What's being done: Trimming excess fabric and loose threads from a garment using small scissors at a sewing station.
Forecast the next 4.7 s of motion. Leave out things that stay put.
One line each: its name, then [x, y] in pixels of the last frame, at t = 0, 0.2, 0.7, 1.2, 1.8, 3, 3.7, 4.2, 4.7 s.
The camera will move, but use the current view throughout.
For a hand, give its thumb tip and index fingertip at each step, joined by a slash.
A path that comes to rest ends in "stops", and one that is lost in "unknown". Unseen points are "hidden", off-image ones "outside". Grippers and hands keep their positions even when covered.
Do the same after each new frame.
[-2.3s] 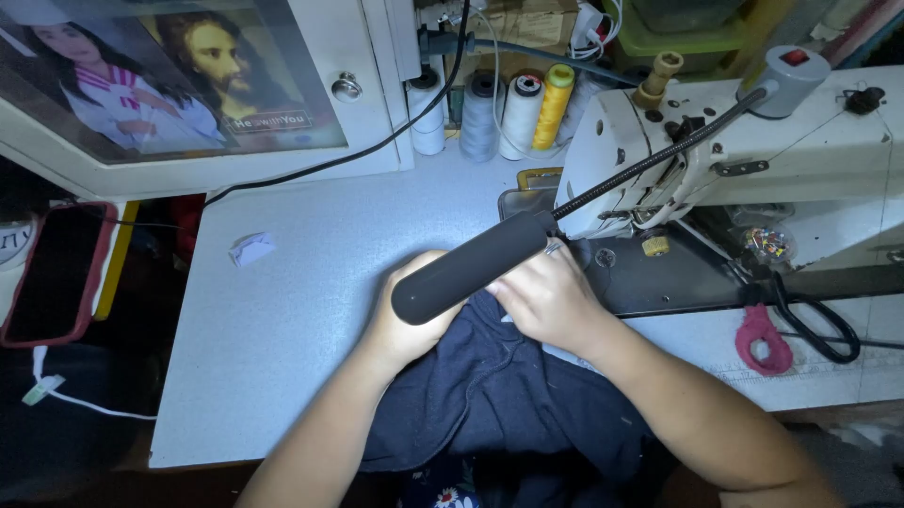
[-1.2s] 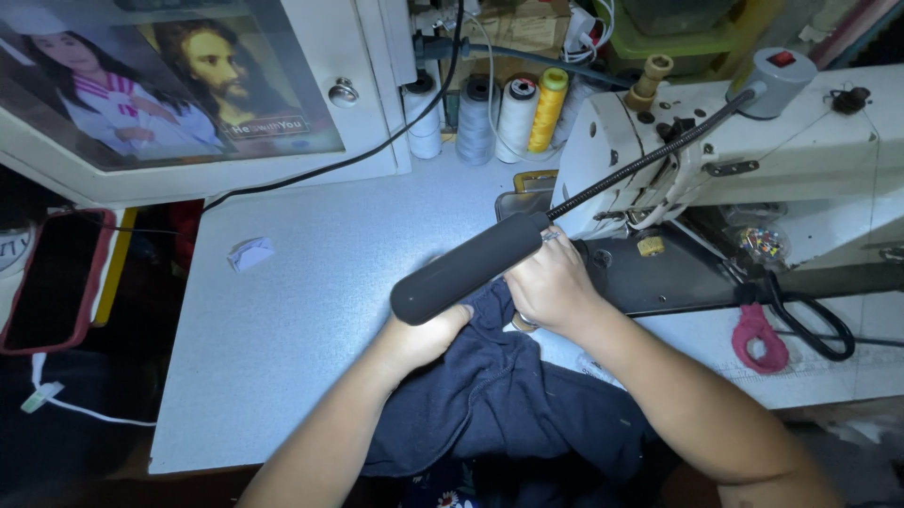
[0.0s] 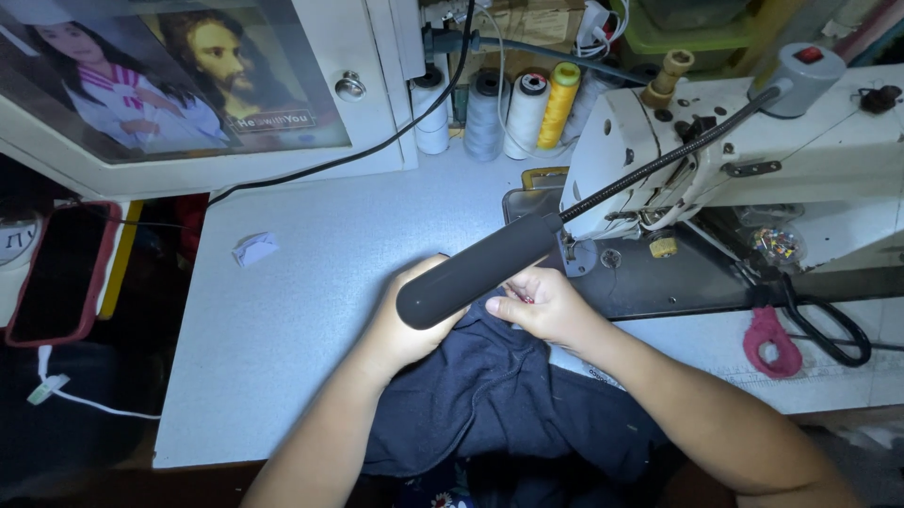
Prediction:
dark navy garment: [494, 392] [496, 393] [499, 399] [498, 396] [511, 415] [494, 417] [486, 419] stops
red thread snips: [514, 294] [511, 296] [511, 305] [514, 297] [531, 282] [541, 279] stops
razor blade: [600, 373] [600, 373] [600, 373] [600, 373] [600, 373] [589, 384] [513, 323] [505, 319] [503, 318]
left hand: [467, 304]/[466, 286] [476, 298]/[475, 282] [479, 297]/[475, 278] [477, 295]/[471, 276] [472, 291]/[470, 289] [471, 305]/[470, 307] [482, 309]/[481, 310] [482, 314]/[487, 315] [483, 315]/[491, 317]
right hand: [479, 300]/[469, 283] [478, 298]/[468, 287] [477, 321]/[479, 295] [494, 309]/[495, 304] [556, 307]/[538, 280] [585, 391]/[591, 385] [504, 327]/[504, 337] [505, 323]/[514, 342] [505, 322]/[513, 341]

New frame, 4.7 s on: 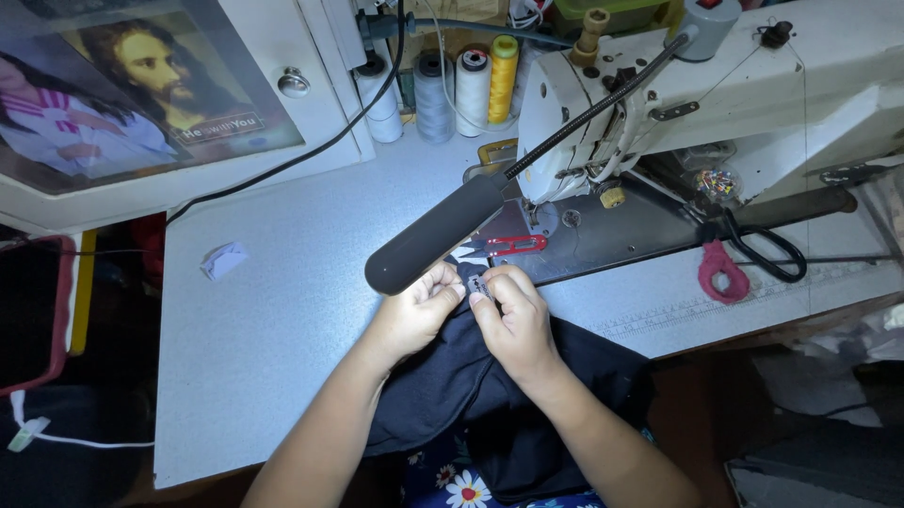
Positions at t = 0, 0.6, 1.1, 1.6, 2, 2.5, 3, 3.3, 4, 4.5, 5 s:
razor blade: [476, 286] [475, 287] [476, 289] [484, 289] [479, 289] [493, 283] [490, 288] [500, 297] [490, 293] [527, 281] [503, 287]
left hand: [457, 287]/[465, 288] [458, 286]/[464, 289] [458, 288]/[465, 291] [455, 288]/[461, 289] [459, 289]/[467, 296] [449, 284]/[451, 290] [454, 277]/[451, 283] [447, 285]/[449, 285] [454, 290]/[454, 281] [466, 309]/[469, 246] [464, 306]/[464, 229]
right hand: [478, 290]/[489, 306] [476, 291]/[487, 307] [476, 292]/[487, 311] [483, 293]/[498, 311] [478, 291]/[493, 309] [492, 289]/[501, 308] [488, 293]/[485, 302] [495, 291]/[501, 298] [496, 295]/[494, 276] [531, 287]/[529, 276] [496, 294]/[487, 306]

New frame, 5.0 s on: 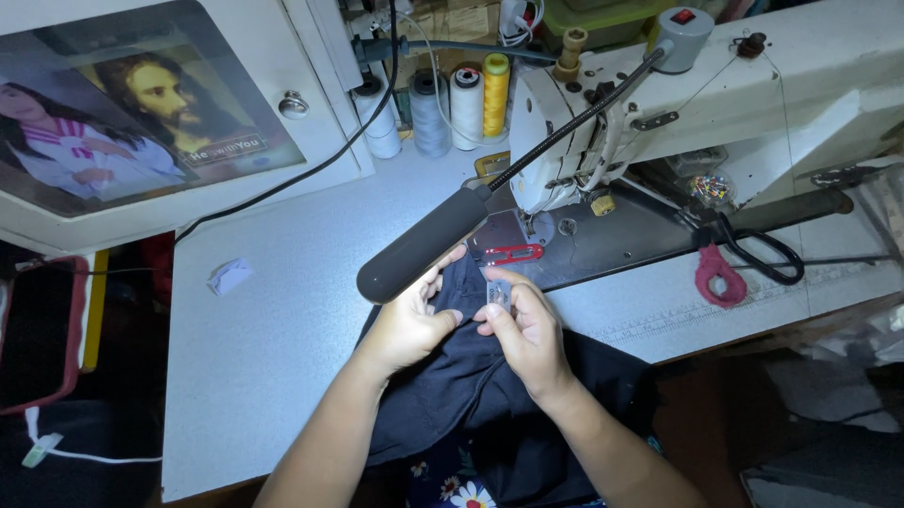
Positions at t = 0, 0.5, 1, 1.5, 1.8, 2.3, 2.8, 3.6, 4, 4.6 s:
razor blade: [499, 295] [495, 298] [490, 301] [488, 307] [484, 307] [484, 306] [482, 307] [498, 289] [485, 298] [473, 302]
left hand: [461, 315]/[460, 240] [462, 307]/[465, 268] [453, 298]/[460, 295] [454, 297]/[459, 297] [454, 294]/[458, 297] [454, 294]/[460, 295] [459, 300]/[459, 301] [455, 290]/[454, 287] [460, 293]/[464, 292] [457, 296]/[460, 298]
right hand: [491, 302]/[483, 314] [491, 306]/[481, 304] [484, 309]/[487, 319] [485, 313]/[491, 328] [482, 314]/[493, 332] [483, 314]/[491, 328] [483, 312]/[494, 328] [489, 303]/[487, 319] stops

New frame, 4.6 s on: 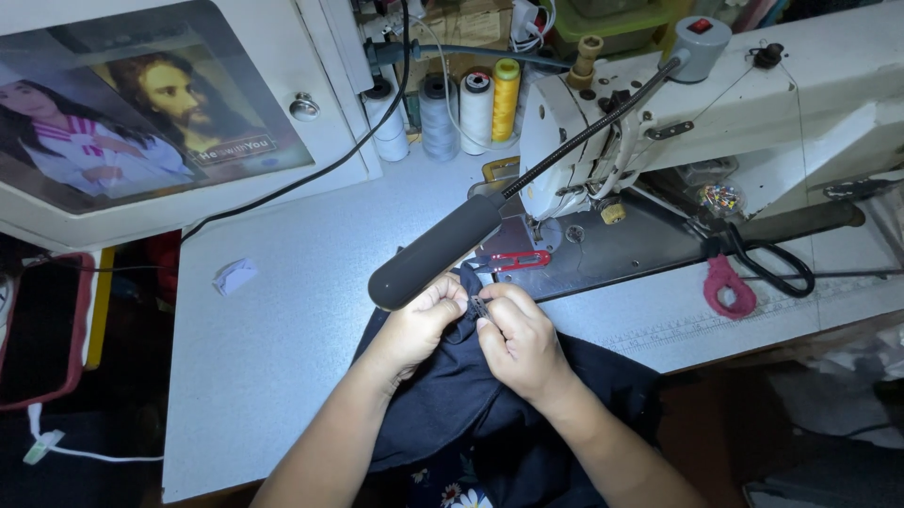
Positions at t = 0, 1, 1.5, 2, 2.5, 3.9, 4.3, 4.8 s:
left hand: [463, 302]/[466, 305] [463, 306]/[465, 315] [458, 301]/[458, 305] [455, 297]/[454, 298] [457, 298]/[456, 298] [467, 296]/[461, 307] [475, 302]/[485, 277] [476, 311]/[479, 301]
right hand: [484, 314]/[487, 323] [481, 314]/[487, 326] [490, 315]/[494, 329] [491, 315]/[503, 328] [486, 318]/[503, 331] [480, 322]/[494, 338] stops

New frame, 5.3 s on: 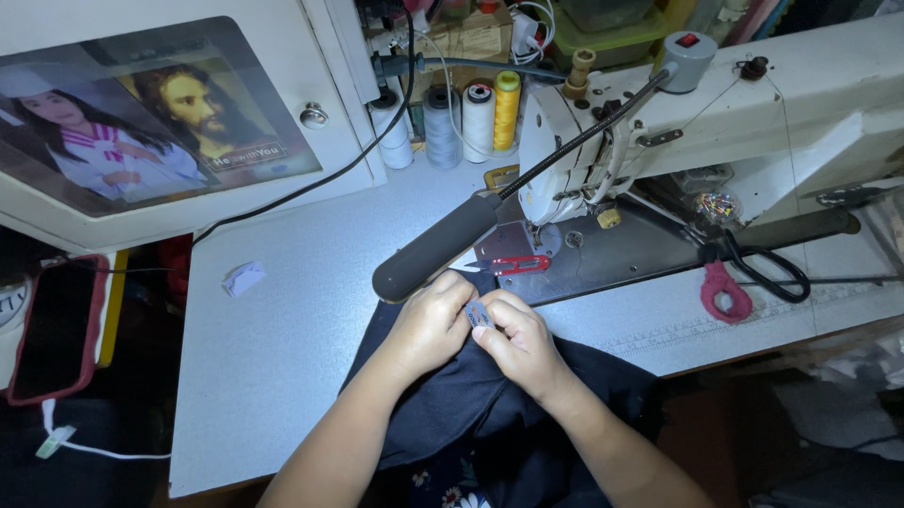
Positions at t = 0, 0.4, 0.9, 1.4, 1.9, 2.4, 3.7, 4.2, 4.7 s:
razor blade: [477, 315] [473, 316] [473, 315] [474, 316] [473, 316] [473, 317] [475, 320] [495, 304] [499, 304]
right hand: [473, 323]/[496, 338] [473, 323]/[492, 340] [472, 323]/[490, 340] [473, 323]/[489, 341] [472, 323]/[491, 341] [471, 326]/[489, 342] [472, 325]/[493, 343] [492, 315]/[486, 319] [493, 314]/[488, 323]

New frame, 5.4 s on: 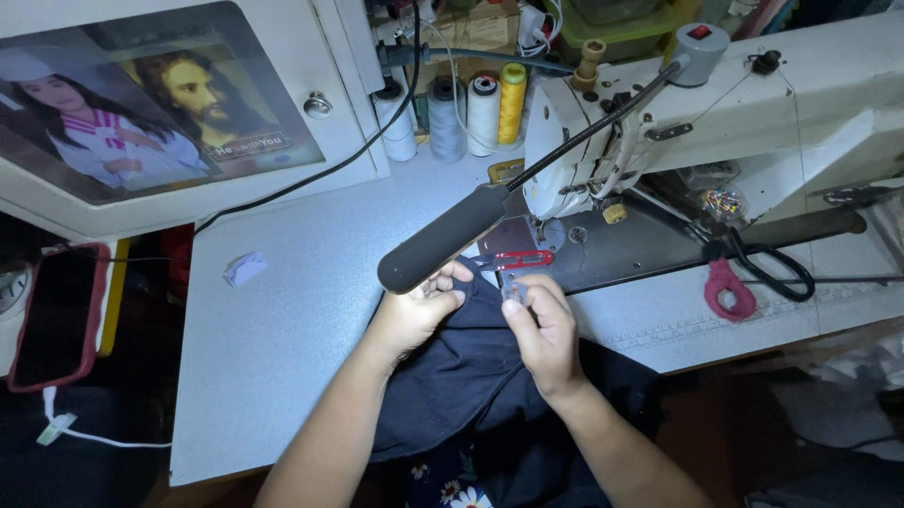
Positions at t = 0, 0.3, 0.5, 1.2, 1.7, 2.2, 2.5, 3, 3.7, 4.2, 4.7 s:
razor blade: [513, 289] [502, 298] [499, 295] [498, 299] [500, 299] [488, 296] [488, 295] [493, 301] [486, 304] [491, 304] [488, 295]
left hand: [465, 293]/[470, 269] [454, 302]/[469, 260] [456, 300]/[472, 263] [477, 302]/[461, 296] [462, 290]/[463, 299] stops
right hand: [509, 296]/[519, 324] [495, 305]/[478, 298] [495, 302]/[480, 312] [493, 305]/[481, 315] [497, 304]/[481, 309] [492, 303]/[495, 312] [491, 303]/[496, 314] [495, 305]/[503, 319] [490, 308]/[500, 325] [492, 308]/[501, 322] [492, 302]/[495, 314]

